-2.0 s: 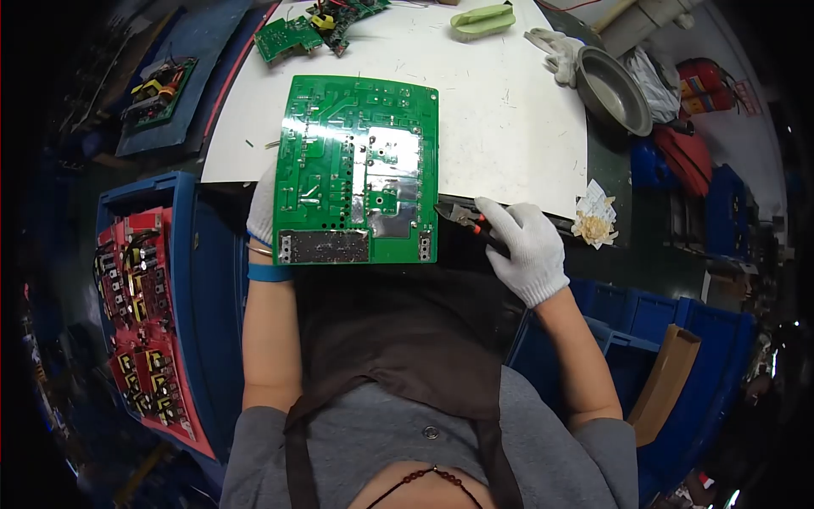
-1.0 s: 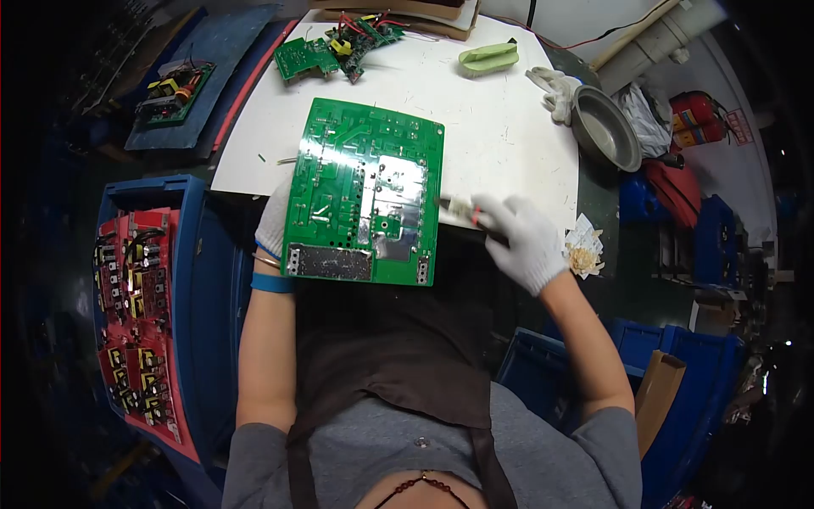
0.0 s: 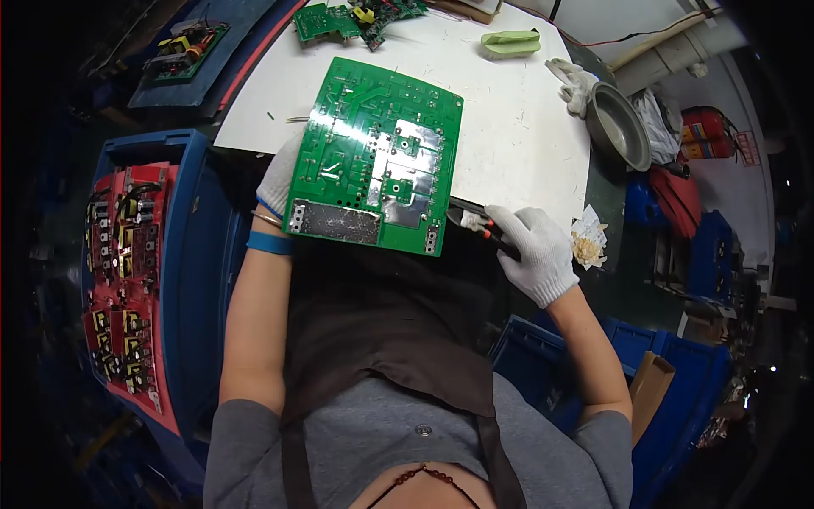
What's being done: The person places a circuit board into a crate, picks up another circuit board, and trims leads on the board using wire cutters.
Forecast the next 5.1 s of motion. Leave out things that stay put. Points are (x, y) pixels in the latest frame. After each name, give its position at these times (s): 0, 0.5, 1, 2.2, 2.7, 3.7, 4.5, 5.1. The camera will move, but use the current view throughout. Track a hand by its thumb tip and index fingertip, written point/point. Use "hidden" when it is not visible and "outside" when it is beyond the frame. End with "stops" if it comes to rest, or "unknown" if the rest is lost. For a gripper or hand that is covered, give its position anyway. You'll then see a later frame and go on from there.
black and orange wire cutters: (482, 225) (487, 207) (482, 245) (460, 208) (456, 200) (495, 169) (501, 163) (501, 130)
left hand: (327, 147)/(344, 134) (328, 152)/(343, 134) (322, 145)/(341, 129) (322, 115)/(357, 119) (325, 127)/(350, 118) (321, 125)/(352, 125) (324, 117)/(350, 119) (330, 138)/(350, 125)
right hand: (502, 251)/(490, 213) (506, 236)/(496, 201) (504, 260)/(488, 223) (495, 236)/(480, 192) (492, 219)/(478, 192) (523, 203)/(521, 175) (519, 196)/(516, 173) (513, 158)/(520, 139)

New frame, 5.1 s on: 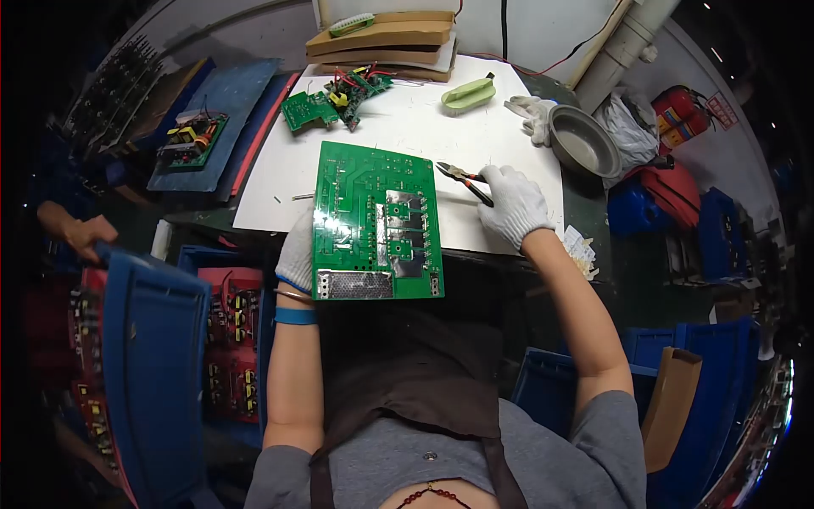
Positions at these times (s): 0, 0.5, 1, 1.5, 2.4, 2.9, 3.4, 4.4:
large green circuit board: (378, 220) (375, 201) (400, 198) (364, 213) (363, 216) stops
black and orange wire cutters: (467, 179) (465, 184) (473, 209) (471, 228) (475, 202) (499, 188) (458, 194) (490, 162)
left hand: (327, 214)/(341, 201) (306, 174)/(345, 174) (330, 202)/(337, 174) (279, 225)/(317, 202) (292, 234)/(321, 211) stops
right hand: (482, 201)/(485, 183) (453, 208)/(445, 206) (452, 232)/(436, 225) (458, 252)/(472, 232) (492, 231)/(492, 204) (505, 217)/(509, 202) (480, 216)/(480, 199) (496, 191)/(497, 176)

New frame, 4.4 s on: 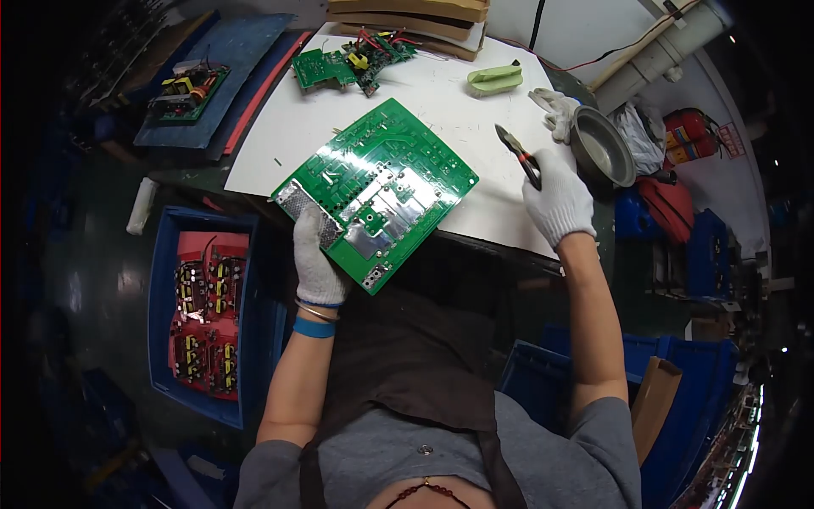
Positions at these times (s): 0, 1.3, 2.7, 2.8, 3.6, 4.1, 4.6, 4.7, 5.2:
black and orange wire cutters: (520, 153) (451, 178) (450, 183) (455, 181) (436, 171) (436, 164) (445, 149) (433, 160) (468, 145)
left hand: (303, 206)/(332, 182) (291, 206)/(329, 180) stops
right hand: (522, 184)/(524, 168) (478, 208)/(480, 183) (472, 204)/(475, 190) (476, 199)/(480, 187) (463, 190)/(465, 175) (466, 185)/(465, 166) (464, 175)/(466, 156) (462, 179)/(460, 157) (481, 168)/(486, 153)

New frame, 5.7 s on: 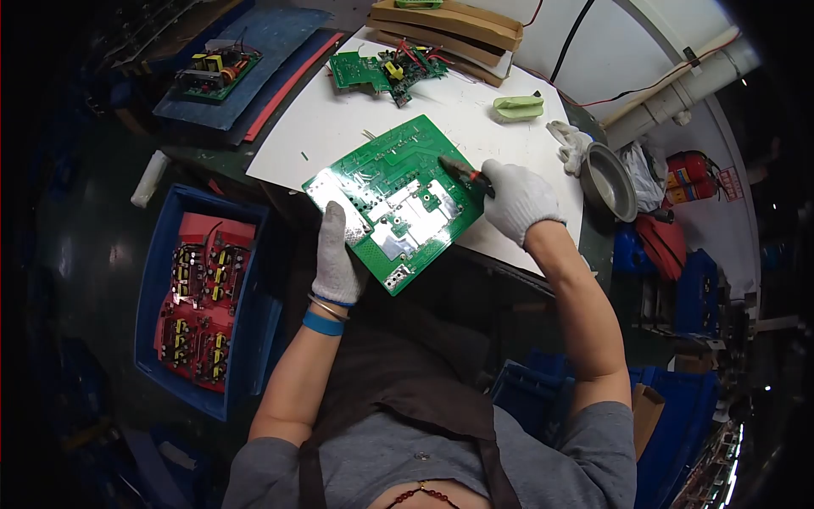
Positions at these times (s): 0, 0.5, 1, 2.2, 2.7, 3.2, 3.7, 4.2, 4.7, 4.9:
large green circuit board: (399, 201) (399, 201) (416, 216) (447, 198) (523, 207) (462, 197) (410, 198) stops
black and orange wire cutters: (469, 174) (482, 166) (536, 187) (513, 236) (533, 272) (523, 260) (520, 231) (503, 217) (515, 221) (501, 223)
left hand: (325, 203)/(358, 185) (326, 203)/(359, 185) (355, 151)/(392, 156) (411, 88)/(431, 119) (473, 178)/(521, 140) (394, 152)/(417, 140) (326, 161)/(371, 148) (322, 168)/(367, 157) (328, 161)/(370, 151) (329, 160)/(371, 150)
right hand: (491, 191)/(490, 180) (500, 184)/(500, 169) (542, 211)/(544, 194) (504, 255)/(499, 248) (515, 269)/(511, 263) (495, 266)/(493, 262) (524, 260)/(532, 235) (512, 243)/(516, 217) (522, 243)/(529, 227) (511, 249)/(516, 228)

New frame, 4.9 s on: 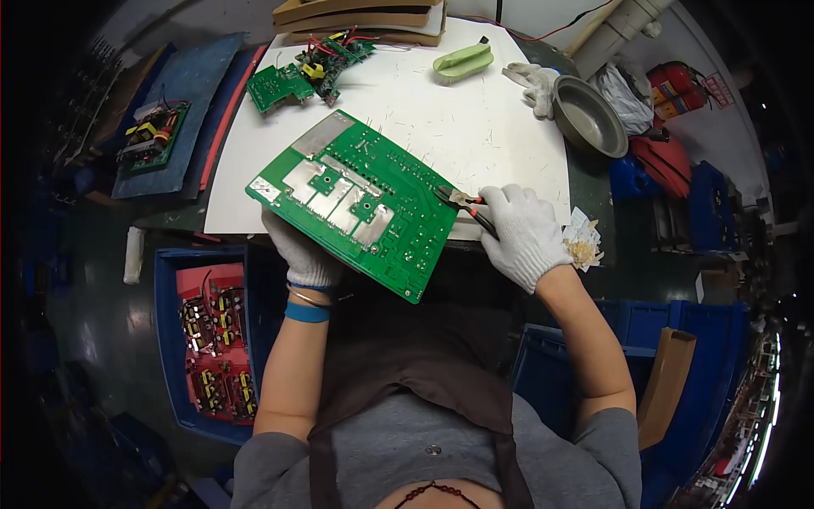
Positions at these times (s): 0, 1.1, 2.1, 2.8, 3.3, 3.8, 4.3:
black and orange wire cutters: (468, 201) (493, 163) (459, 190) (478, 174) (502, 158) (464, 185) (463, 181)
right hand: (486, 227)/(486, 202) (492, 197)/(481, 190) (484, 224)/(481, 198) (497, 209)/(498, 178) (518, 198)/(542, 151) (479, 225)/(491, 194) (484, 211)/(485, 190)

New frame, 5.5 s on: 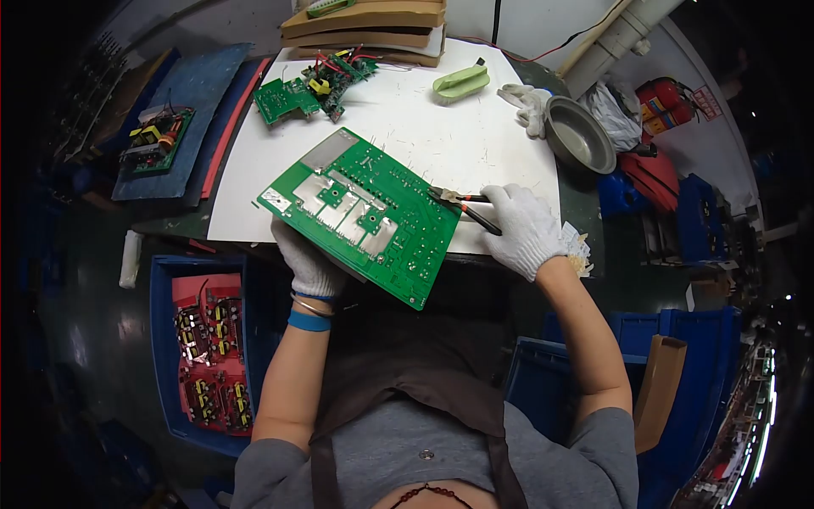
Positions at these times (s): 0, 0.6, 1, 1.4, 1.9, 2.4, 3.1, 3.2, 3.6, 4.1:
large green circuit board: (364, 215) (370, 210) (370, 211) (393, 154) (387, 171) (385, 158) (382, 186) (369, 213) (348, 229) (350, 222)
black and orange wire cutters: (460, 200) (497, 102) (487, 115) stops
black and orange wire cutters: hidden hidden hidden hidden hidden hidden (517, 101) (496, 189) (477, 221) (480, 215)
left hand: (269, 213)/(310, 186) (275, 205)/(317, 178) (271, 215)/(318, 179) (308, 136)/(355, 129) (343, 162)/(372, 177) (345, 137)/(379, 144) (294, 164)/(335, 162) (273, 191)/(316, 187) (254, 218)/(304, 190) (257, 208)/(304, 184)
right hand: (487, 228)/(487, 200) (500, 131)/(527, 110) outside unknown

